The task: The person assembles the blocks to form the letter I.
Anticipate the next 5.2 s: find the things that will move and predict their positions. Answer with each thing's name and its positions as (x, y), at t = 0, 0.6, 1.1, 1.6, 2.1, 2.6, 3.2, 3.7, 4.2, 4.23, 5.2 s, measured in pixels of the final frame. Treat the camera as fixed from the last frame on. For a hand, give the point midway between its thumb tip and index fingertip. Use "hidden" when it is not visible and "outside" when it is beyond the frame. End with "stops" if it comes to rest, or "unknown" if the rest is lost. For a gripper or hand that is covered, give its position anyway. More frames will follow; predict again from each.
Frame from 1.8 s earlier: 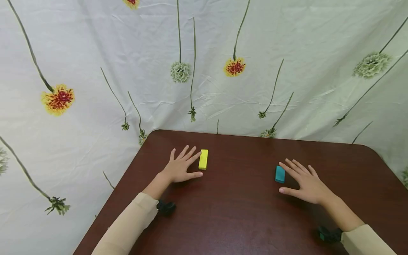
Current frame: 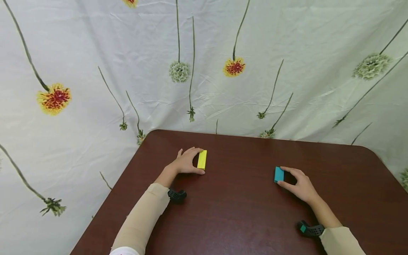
yellow rectangular block: (202, 159) (202, 159) (202, 156) (206, 154) (210, 157) (215, 160) (220, 163) (225, 167) (229, 170) (229, 171) (233, 174)
left hand: (196, 160) (197, 159) (197, 157) (201, 155) (205, 158) (210, 161) (216, 164) (220, 168) (224, 172) (224, 172) (229, 175)

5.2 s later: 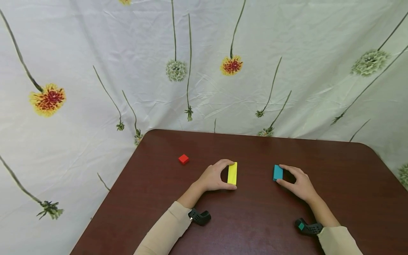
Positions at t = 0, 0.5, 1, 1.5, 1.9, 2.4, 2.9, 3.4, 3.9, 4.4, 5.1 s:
teal rectangular block: (278, 173) (278, 173) (278, 173) (278, 173) (278, 173) (278, 173) (279, 175) (280, 173) (276, 172) (271, 175) (260, 181)
right hand: (271, 172) (270, 172) (271, 172) (270, 172) (270, 173) (271, 173) (271, 174) (272, 172) (269, 171) (264, 174) (253, 180)

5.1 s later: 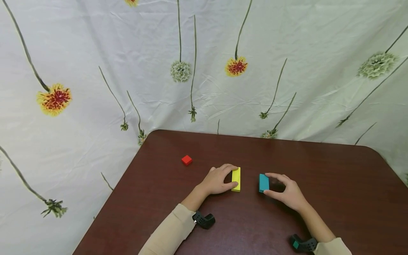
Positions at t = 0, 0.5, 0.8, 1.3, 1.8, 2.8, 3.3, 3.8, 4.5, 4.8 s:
teal rectangular block: (264, 183) (255, 190) (249, 193) (242, 199) (236, 204) (234, 203) (235, 201) stops
right hand: (256, 182) (246, 189) (241, 192) (234, 197) (228, 201) (225, 203) (225, 202) (226, 200) stops

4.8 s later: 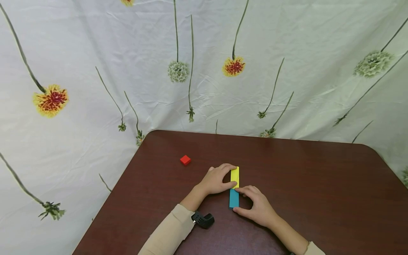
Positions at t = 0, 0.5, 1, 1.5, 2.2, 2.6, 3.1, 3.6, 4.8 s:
right hand: (225, 199) (226, 196) (228, 187) (228, 183) unknown

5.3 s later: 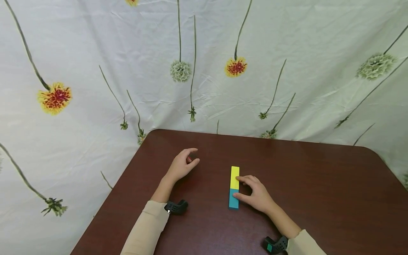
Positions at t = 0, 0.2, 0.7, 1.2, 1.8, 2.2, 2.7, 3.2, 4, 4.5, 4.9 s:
small red square block: (186, 159) (186, 159) (186, 159) (186, 160) (187, 160) (187, 159) (193, 156) (201, 154) (216, 155) (225, 156) (233, 158)
left hand: (190, 155) (186, 155) (180, 156) (180, 160) (180, 160) (180, 160) (186, 157) (194, 155) (209, 155) (218, 156) (225, 158)

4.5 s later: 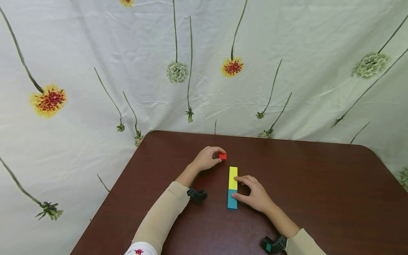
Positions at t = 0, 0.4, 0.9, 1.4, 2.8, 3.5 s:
small red square block: (222, 157) (230, 158) (233, 159) stops
left hand: (216, 157) (223, 158) stops

